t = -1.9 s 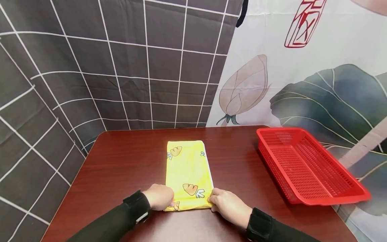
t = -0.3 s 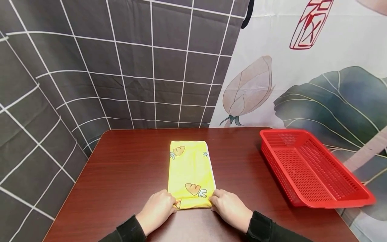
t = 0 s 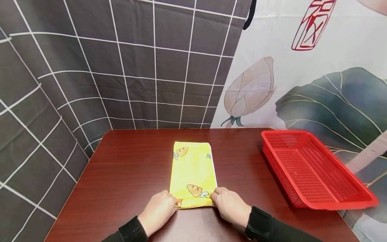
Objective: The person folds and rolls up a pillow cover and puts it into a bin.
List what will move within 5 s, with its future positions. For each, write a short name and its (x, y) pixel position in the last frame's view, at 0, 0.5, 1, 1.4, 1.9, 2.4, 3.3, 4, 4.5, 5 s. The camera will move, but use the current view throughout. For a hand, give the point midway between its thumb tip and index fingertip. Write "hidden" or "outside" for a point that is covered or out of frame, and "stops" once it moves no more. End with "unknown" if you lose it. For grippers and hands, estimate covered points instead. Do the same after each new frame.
left hand: (176, 210) (176, 210) (176, 211) (175, 211) (176, 208) (175, 207) (175, 204) (173, 199) (176, 198) (178, 203)

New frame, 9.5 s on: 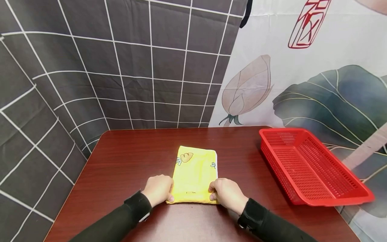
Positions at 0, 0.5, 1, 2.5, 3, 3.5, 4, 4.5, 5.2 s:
left hand: (173, 198) (179, 199) (181, 198) (177, 193) (176, 193) (176, 190) (177, 196) stops

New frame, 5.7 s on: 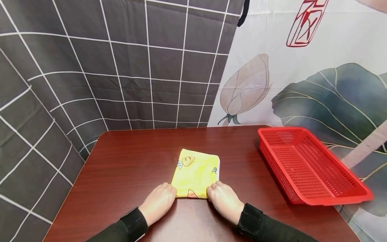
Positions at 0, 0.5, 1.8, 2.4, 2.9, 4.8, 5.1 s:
yellow carrot-print pillow cover: (196, 175) (195, 176) (194, 177) (196, 177) (195, 177) (187, 184) (186, 183)
right hand: (214, 197) (214, 195) (212, 195) (213, 192) (212, 193) (207, 201) (207, 200)

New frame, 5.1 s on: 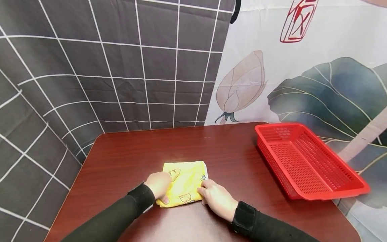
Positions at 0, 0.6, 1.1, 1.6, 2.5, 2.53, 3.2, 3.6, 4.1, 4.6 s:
left hand: (168, 197) (172, 203) (170, 203) (168, 203) (167, 199) (167, 199) (167, 196) (169, 202) stops
right hand: (206, 199) (205, 197) (204, 190) (204, 190) (204, 191) (204, 191) (202, 191) (204, 189) (205, 193) (205, 192)

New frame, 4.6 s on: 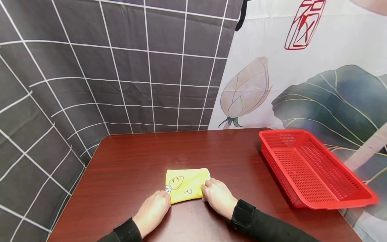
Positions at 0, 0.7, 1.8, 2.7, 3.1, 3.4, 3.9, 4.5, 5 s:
yellow carrot-print pillow cover: (186, 186) (187, 185) (182, 191) stops
left hand: (170, 204) (169, 201) (169, 210) (167, 207) (164, 205) (164, 204) (166, 205) (165, 211) (166, 211)
right hand: (207, 196) (207, 196) (205, 198) (205, 200) (205, 202) (204, 203) (204, 202) (202, 199) (204, 203)

